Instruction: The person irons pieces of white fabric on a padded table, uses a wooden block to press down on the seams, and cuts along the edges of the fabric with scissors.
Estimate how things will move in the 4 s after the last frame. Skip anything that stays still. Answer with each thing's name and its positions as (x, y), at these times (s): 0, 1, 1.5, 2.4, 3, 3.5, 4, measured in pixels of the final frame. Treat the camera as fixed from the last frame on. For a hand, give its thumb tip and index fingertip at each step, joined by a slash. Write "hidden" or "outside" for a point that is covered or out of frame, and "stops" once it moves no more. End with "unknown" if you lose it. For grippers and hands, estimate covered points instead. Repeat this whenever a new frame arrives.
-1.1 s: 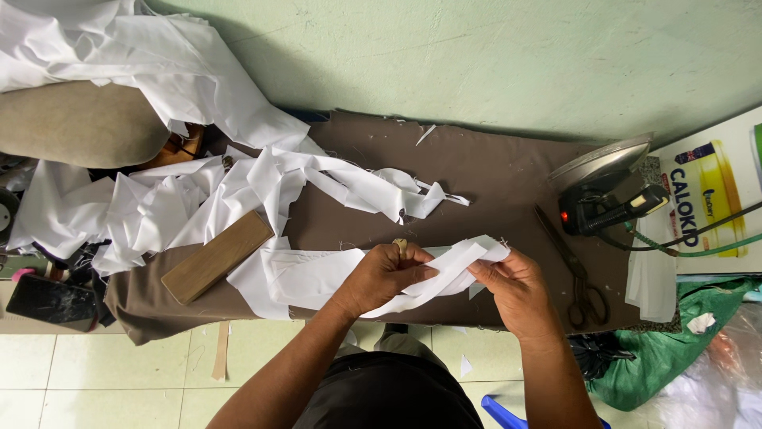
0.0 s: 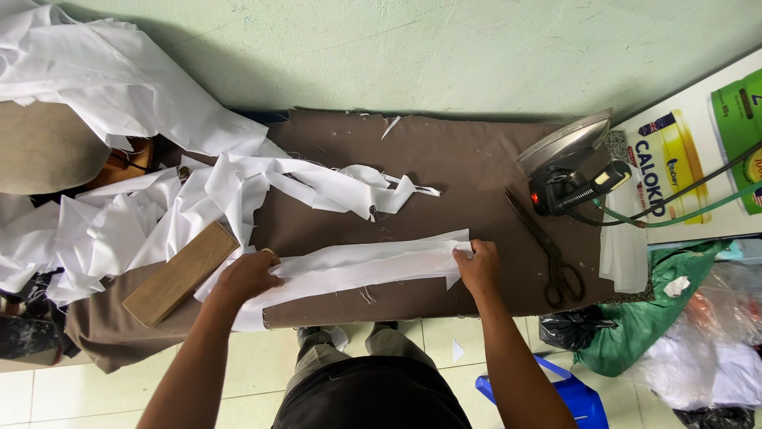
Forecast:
long white fabric strip: (367, 265) (447, 291) (626, 376) (650, 242) hidden hidden hidden
bunch of white fabric scraps: (268, 185) (268, 185) (268, 185) (268, 185) (268, 185) (268, 185) (250, 194)
left hand: (281, 285)/(277, 268) (376, 300)/(366, 286) (641, 376)/(637, 366) (435, 287)/(431, 276) (450, 260)/(446, 259) (241, 270)/(237, 271) (238, 307)/(246, 300)
right hand: (455, 252)/(467, 248) (588, 301)/(591, 297) (679, 390)/(688, 375) (667, 206)/(666, 209) unknown

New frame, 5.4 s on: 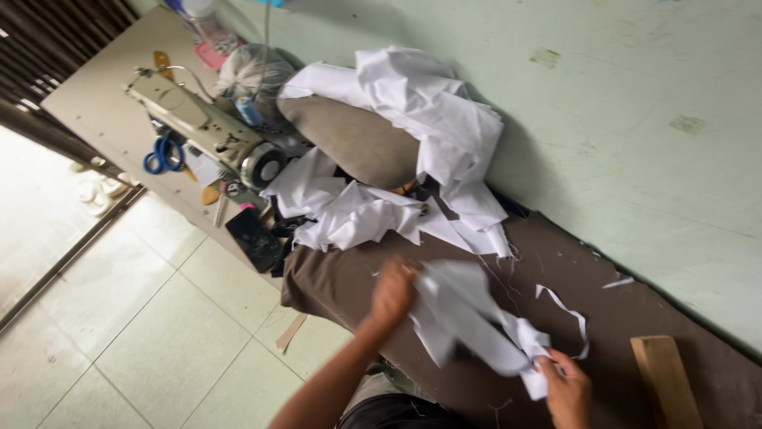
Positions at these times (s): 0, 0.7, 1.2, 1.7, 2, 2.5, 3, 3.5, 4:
bunch of white fabric scraps: (464, 312) (489, 338) (510, 321) (514, 323) (513, 324) (493, 297) (512, 275) (437, 254) (421, 209)
flat yellow stick tool: hidden (516, 291) (514, 264) (495, 265) (482, 266) (309, 225) stops
left hand: (410, 276)/(415, 275) (464, 314)/(472, 302) (439, 270)/(441, 266) (522, 256)/(516, 270) (448, 242)/(450, 243) (277, 248)/(265, 252) (374, 280)/(365, 254) (437, 276)/(433, 240) (423, 225)/(430, 211)
right hand: (539, 356)/(539, 348) (525, 338)/(531, 331) (500, 353)/(534, 325) (529, 382)/(530, 359) (522, 381)/(536, 364) (464, 349)/(501, 304) (502, 263)/(527, 259) (436, 248)/(431, 241) (478, 344)/(485, 336)

